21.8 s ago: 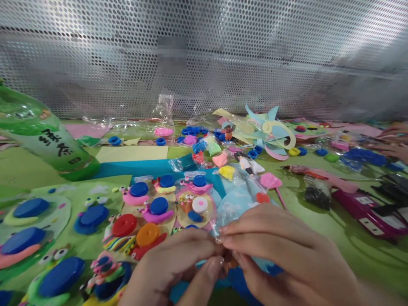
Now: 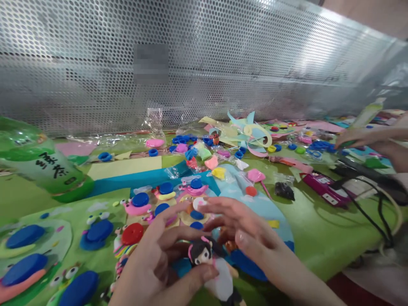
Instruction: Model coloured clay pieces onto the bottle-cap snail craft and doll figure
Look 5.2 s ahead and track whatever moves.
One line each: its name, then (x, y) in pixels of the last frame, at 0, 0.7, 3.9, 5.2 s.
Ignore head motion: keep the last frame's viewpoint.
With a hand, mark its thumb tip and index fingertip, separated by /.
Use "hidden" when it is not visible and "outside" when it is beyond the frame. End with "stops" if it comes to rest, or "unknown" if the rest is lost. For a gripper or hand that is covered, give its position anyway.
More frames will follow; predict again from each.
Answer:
black-haired clay doll figure: hidden (210, 256) hidden (311, 222)
red clay in clear plastic bag: (191, 163) (191, 163) (198, 139) (220, 256)
right hand: (226, 245)/(208, 207) (212, 286)/(202, 229) (195, 148)/(194, 146) (222, 295)/outside

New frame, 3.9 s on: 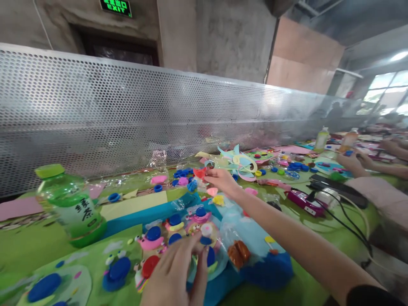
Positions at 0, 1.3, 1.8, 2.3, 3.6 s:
red clay in clear plastic bag: (200, 173) (239, 257) (218, 249) (213, 249) (219, 282)
left hand: (200, 252)/(199, 231) (238, 279)/(228, 248) (212, 259)/(194, 222) (206, 261)/(189, 231) (192, 274)/(200, 284)
right hand: (199, 181)/(197, 179) (236, 279)/(240, 293) (207, 290)/(218, 287) (227, 258)/(230, 277) (222, 280)/(211, 262)

